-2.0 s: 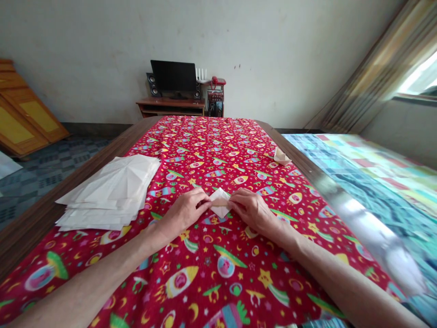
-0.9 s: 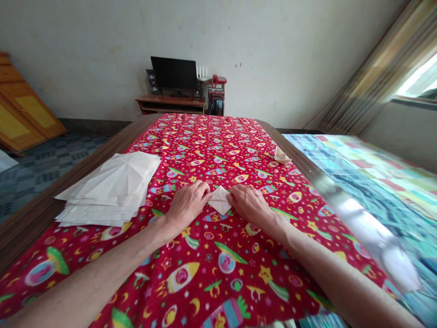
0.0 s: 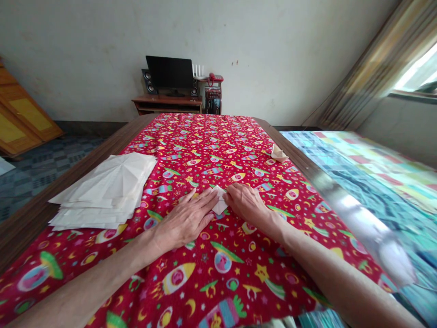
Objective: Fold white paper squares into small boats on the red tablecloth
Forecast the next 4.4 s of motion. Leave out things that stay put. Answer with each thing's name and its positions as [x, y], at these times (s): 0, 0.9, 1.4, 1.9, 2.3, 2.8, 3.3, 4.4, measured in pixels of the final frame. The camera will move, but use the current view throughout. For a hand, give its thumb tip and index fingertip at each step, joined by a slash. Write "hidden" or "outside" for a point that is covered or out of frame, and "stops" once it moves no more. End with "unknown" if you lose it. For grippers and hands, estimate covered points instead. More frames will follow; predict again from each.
white folded paper boat: [220, 200] [217, 199] [217, 199] [217, 178] [223, 194] [222, 196] [223, 196] [221, 193]
left hand: [211, 216]/[222, 199] [202, 208]/[209, 200] [211, 194]/[204, 201] [216, 183]/[221, 184] [207, 203]/[219, 197] [206, 208]/[224, 210] [216, 203]/[221, 198] [214, 193]/[209, 198]
right hand: [226, 194]/[229, 198] [237, 211]/[224, 209] [228, 204]/[224, 202] [224, 185]/[218, 179] [233, 190]/[228, 192] [234, 201]/[229, 200] [228, 207]/[227, 203] [231, 193]/[237, 199]

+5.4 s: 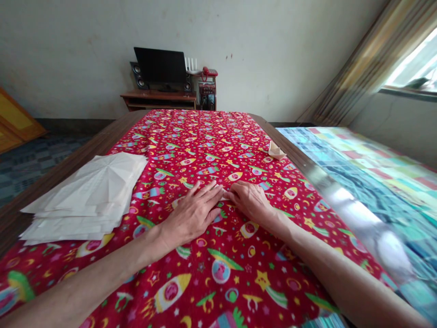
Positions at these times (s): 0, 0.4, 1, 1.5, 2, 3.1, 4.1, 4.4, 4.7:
white folded paper boat: [223, 195] [221, 193] [221, 193] [219, 192] [217, 194] [214, 192] [212, 191] [212, 194] [213, 199]
left hand: [218, 209]/[228, 193] [217, 213]/[225, 195] [213, 214]/[224, 196] [214, 214]/[224, 197] [203, 215]/[212, 200] [203, 199]/[214, 196] [205, 194]/[216, 181] [209, 194]/[213, 182] [207, 193]/[215, 189]
right hand: [225, 193]/[234, 198] [225, 193]/[233, 197] [227, 193]/[233, 196] [227, 211]/[214, 202] [237, 213]/[222, 205] [221, 197]/[221, 197] [219, 193]/[217, 195] [219, 196]/[216, 200] [222, 199]/[221, 203]

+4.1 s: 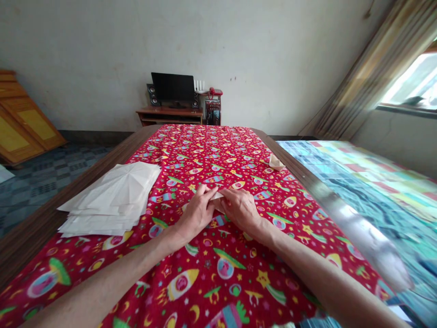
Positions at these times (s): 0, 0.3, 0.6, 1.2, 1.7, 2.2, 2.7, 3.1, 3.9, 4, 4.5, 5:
white folded paper boat: [218, 198] [217, 201] [218, 205] [218, 206] [220, 211] stops
left hand: [211, 200]/[221, 189] [215, 200]/[219, 189] [213, 199]/[221, 196] [214, 204]/[223, 201] [215, 211]/[219, 211] [214, 214]/[218, 212] [209, 220]/[219, 215] [204, 224]/[225, 219] [213, 219]/[217, 217] [214, 215]/[217, 215] [217, 209]/[211, 213] [215, 210]/[207, 214]
right hand: [224, 200]/[222, 201] [224, 202]/[221, 206] [226, 205]/[225, 209] [225, 205]/[227, 206] [228, 210]/[225, 208] [231, 217]/[228, 213] [231, 218]/[226, 214] [230, 222]/[225, 219] [229, 217]/[227, 221] [229, 216]/[227, 220] [227, 213]/[231, 217] [228, 212]/[233, 215]

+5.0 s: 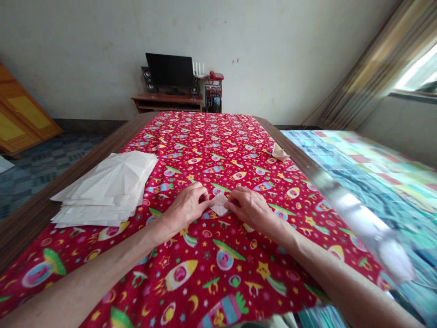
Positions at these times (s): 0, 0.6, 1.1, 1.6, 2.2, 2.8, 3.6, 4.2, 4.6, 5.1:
white folded paper boat: [220, 204] [216, 191] [214, 198] [213, 198] [212, 199] [213, 198] [214, 200] [216, 202] [216, 197] [217, 193]
left hand: [215, 201]/[206, 204] [214, 194]/[211, 196] [215, 198]/[213, 198] [209, 198]/[207, 202] [211, 193]/[202, 199] [207, 195]/[199, 198] [213, 193]/[211, 196] [214, 192]/[211, 196] [214, 187]/[210, 194] [209, 182]/[206, 188]
right hand: [228, 203]/[233, 206] [218, 199]/[224, 207] [222, 199]/[219, 198] [220, 201]/[220, 203] [218, 197]/[224, 200] [219, 198]/[225, 198] [219, 197]/[221, 190] [218, 194]/[221, 200] [219, 190]/[222, 196] [225, 185]/[227, 191]

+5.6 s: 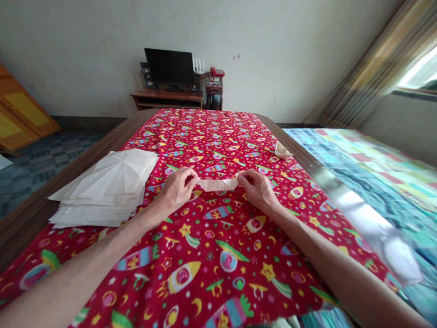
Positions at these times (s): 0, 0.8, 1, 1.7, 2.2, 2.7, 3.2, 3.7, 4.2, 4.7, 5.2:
white folded paper boat: [218, 185] [225, 191] [225, 191] [219, 192] [216, 192] [217, 180] [214, 184] [219, 191] stops
left hand: [198, 177]/[196, 182] [206, 201]/[226, 193] [213, 208]/[223, 192] [205, 208]/[213, 197] [209, 192]/[208, 186] [207, 174]/[202, 167] [214, 182]/[213, 174] [213, 186]/[215, 169] [213, 187]/[216, 183] [216, 190]/[219, 188] [217, 191]/[220, 185]
right hand: [239, 177]/[239, 183] [238, 185]/[238, 189] [236, 186]/[233, 183] [234, 204]/[227, 196] [226, 193]/[225, 184] [228, 188]/[233, 193] [216, 200]/[222, 202] [221, 191]/[219, 193] [227, 191]/[233, 198] [227, 191]/[235, 198] [226, 189]/[226, 190]

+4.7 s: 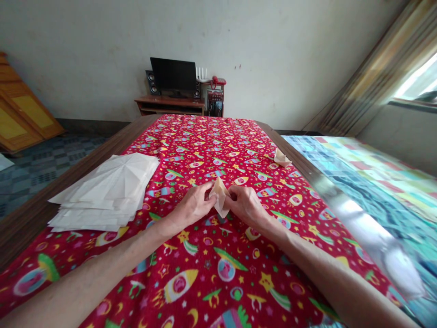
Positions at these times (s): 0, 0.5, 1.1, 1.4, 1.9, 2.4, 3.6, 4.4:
white folded paper boat: [220, 198] [219, 198] [240, 181] [291, 144] [285, 155] stops
left hand: [215, 196]/[218, 194] [216, 197]/[219, 191] [217, 192]/[218, 180] [213, 197]/[220, 192] [213, 197]/[221, 199] [214, 196]/[222, 198] [280, 165]/[283, 163] [288, 171]/[292, 165]
right hand: [226, 198]/[234, 205] [225, 196]/[225, 196] [246, 177]/[242, 179] [296, 140]/[293, 143] [291, 150]/[289, 152] [289, 149]/[286, 151] [291, 152]/[288, 154] [288, 152]/[286, 154]

